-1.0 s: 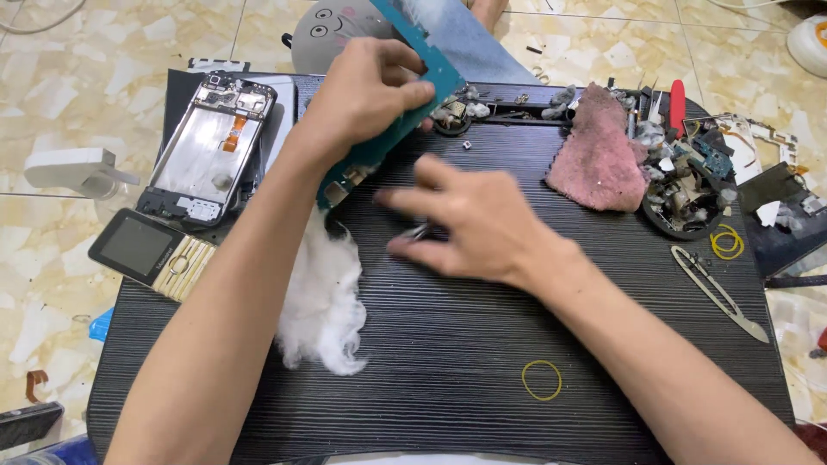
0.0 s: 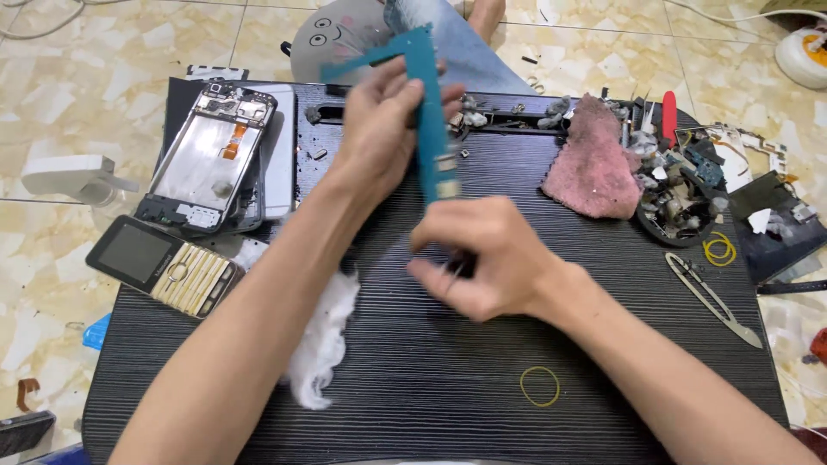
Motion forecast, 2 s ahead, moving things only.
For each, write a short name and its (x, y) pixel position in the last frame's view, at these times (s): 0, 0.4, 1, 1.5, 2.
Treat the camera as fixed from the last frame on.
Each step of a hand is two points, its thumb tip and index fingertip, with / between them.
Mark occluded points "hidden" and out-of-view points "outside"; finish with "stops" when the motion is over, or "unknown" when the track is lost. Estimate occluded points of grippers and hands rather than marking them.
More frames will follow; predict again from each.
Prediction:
teal L-shaped circuit board: (432, 123) (448, 169) (441, 192) stops
small metal tool: (457, 266) (468, 202) (482, 120) stops
left hand: (422, 79)/(430, 60) (450, 150)/(450, 112) (466, 161)/(457, 110) (473, 142)/(470, 120) (462, 137)/(467, 120)
right hand: (413, 264)/(418, 256) (497, 124)/(495, 128) (484, 124)/(473, 109) (486, 122)/(474, 117) (492, 114)/(479, 114)

